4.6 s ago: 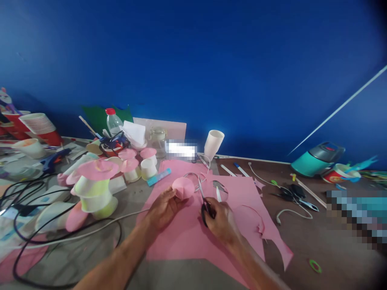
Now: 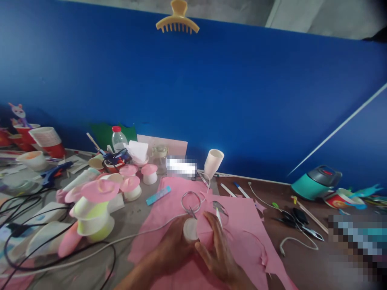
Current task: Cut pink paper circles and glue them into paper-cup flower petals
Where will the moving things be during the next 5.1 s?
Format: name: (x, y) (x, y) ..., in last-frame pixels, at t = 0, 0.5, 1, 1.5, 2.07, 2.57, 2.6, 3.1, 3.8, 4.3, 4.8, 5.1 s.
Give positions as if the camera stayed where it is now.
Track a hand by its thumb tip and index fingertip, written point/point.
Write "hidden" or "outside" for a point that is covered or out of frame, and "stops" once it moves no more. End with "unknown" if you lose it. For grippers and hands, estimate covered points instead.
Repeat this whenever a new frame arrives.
pink paper circle: (205, 231) (188, 231) (190, 232) (164, 196) (177, 200) (179, 202) (179, 202) (182, 204) (180, 203) (185, 211) (203, 205) (195, 208)
short white paper cup: hidden hidden hidden (170, 211) (178, 219) (180, 222) (180, 222) (182, 228) (181, 227) (185, 237) (168, 209) (162, 209)
right hand: (200, 241)/(209, 216) (189, 242)/(186, 216) (185, 246)/(187, 213) (215, 224)/(212, 217) (225, 227)/(218, 212) (219, 219)/(212, 214) (218, 219)/(212, 214) (221, 223)/(215, 212) (214, 222)/(210, 213) (195, 211)/(193, 202) (208, 202)/(207, 198) (203, 205)/(201, 201)

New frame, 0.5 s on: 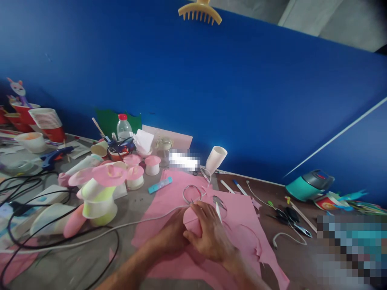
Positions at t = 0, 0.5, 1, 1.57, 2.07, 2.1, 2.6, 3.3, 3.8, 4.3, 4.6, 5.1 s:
pink paper circle: (191, 220) (192, 221) (168, 186) (180, 190) (183, 192) (183, 193) (186, 195) (184, 193) (189, 202) (205, 197) (197, 200) (187, 213)
short white paper cup: hidden hidden (174, 201) (181, 208) (183, 211) (183, 212) (185, 217) (183, 216) (187, 226) (171, 199) (165, 199) (163, 198)
left hand: (194, 233)/(208, 217) (190, 238)/(194, 205) (171, 195)/(174, 194) (178, 204)/(183, 204) (178, 208)/(183, 210) (179, 208)/(182, 210) (184, 215)/(189, 206) (184, 214)/(189, 201) (187, 225)/(194, 207) (176, 200)/(166, 184) (170, 196)/(163, 181) (191, 228)/(185, 198)
right hand: (191, 230)/(189, 207) (187, 233)/(189, 204) (215, 216)/(212, 209) (223, 219)/(217, 205) (219, 211)/(212, 206) (219, 211)/(212, 207) (221, 216)/(215, 205) (214, 214)/(211, 206) (199, 202)/(196, 194) (210, 195)/(208, 191) (206, 197)/(203, 194) (195, 208)/(190, 202)

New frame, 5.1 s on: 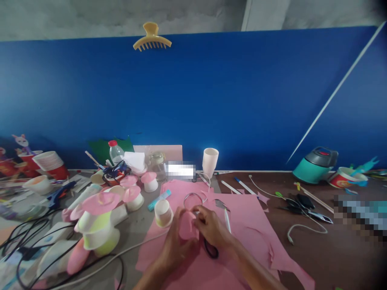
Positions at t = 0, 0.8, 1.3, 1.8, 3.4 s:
black-handled scissors: (210, 246) (205, 228) (199, 205) (204, 203) (204, 203)
blue glue tube: (160, 199) (160, 199) (160, 199) (160, 199) (197, 224)
small blue glue cap: (151, 207) (151, 207) (151, 207) (151, 207) (185, 233)
left hand: (194, 239)/(184, 209) (194, 243)/(194, 217) (195, 244)/(195, 219) (193, 246)/(197, 229) (193, 233)/(195, 233)
right hand: (194, 218)/(189, 212) (206, 222)/(206, 224) (204, 205)/(201, 202) (179, 196)/(173, 192) (203, 207)/(206, 218)

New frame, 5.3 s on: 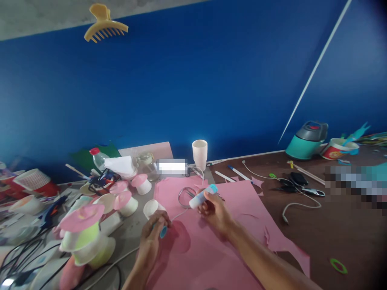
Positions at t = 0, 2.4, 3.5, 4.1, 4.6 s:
pink paper circle: (177, 238) (181, 242) (178, 251) (180, 257) (182, 251)
blue glue tube: (203, 196) (191, 233) (193, 235) (195, 251) (196, 244)
left hand: (164, 216)/(164, 225) (176, 228)/(181, 223) (179, 229)/(184, 227) (179, 229)/(184, 229) (177, 236)/(183, 234)
right hand: (203, 190)/(200, 195) (188, 241)/(195, 244) (190, 243)/(188, 241) (197, 254)/(180, 257) (194, 246)/(184, 249)

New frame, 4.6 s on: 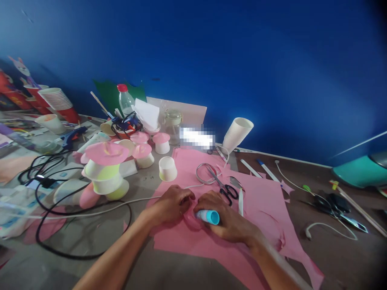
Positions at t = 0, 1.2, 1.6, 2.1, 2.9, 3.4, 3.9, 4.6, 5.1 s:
pink paper circle: (193, 217) (199, 215) (196, 214) (196, 213) (200, 212) (197, 206) (197, 205) (198, 205) (197, 208)
blue glue tube: (208, 217) (213, 220) (207, 213) (205, 205) (225, 185) (209, 200) (209, 199) (213, 196) (208, 199)
left hand: (188, 202)/(194, 203) (193, 198)/(198, 197) (191, 200)/(193, 208) (188, 202)/(192, 208) (185, 203)/(195, 190) (192, 198)/(196, 193) (190, 195)/(197, 194) (188, 198)/(195, 196) (189, 198)/(196, 192)
right hand: (207, 219)/(197, 218) (210, 219)/(197, 218) (206, 212)/(198, 210) (201, 209)/(202, 211) (215, 189)/(215, 185) (204, 206)/(203, 206) (203, 205)/(205, 206) (206, 202)/(205, 198) unknown

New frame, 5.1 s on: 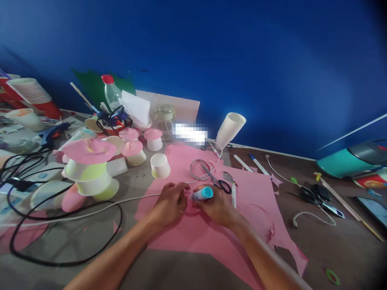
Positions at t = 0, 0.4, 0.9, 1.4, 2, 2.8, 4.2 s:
blue glue tube: (202, 195) (199, 198) (200, 200) (201, 206) (215, 183) (218, 184) (200, 194)

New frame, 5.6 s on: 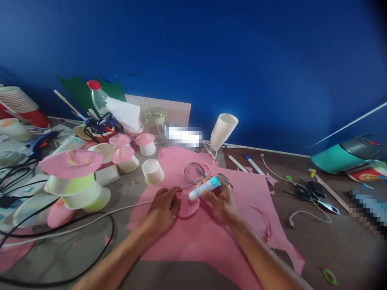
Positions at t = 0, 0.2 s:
right hand: (200, 190)/(203, 185) (195, 196)/(197, 192)

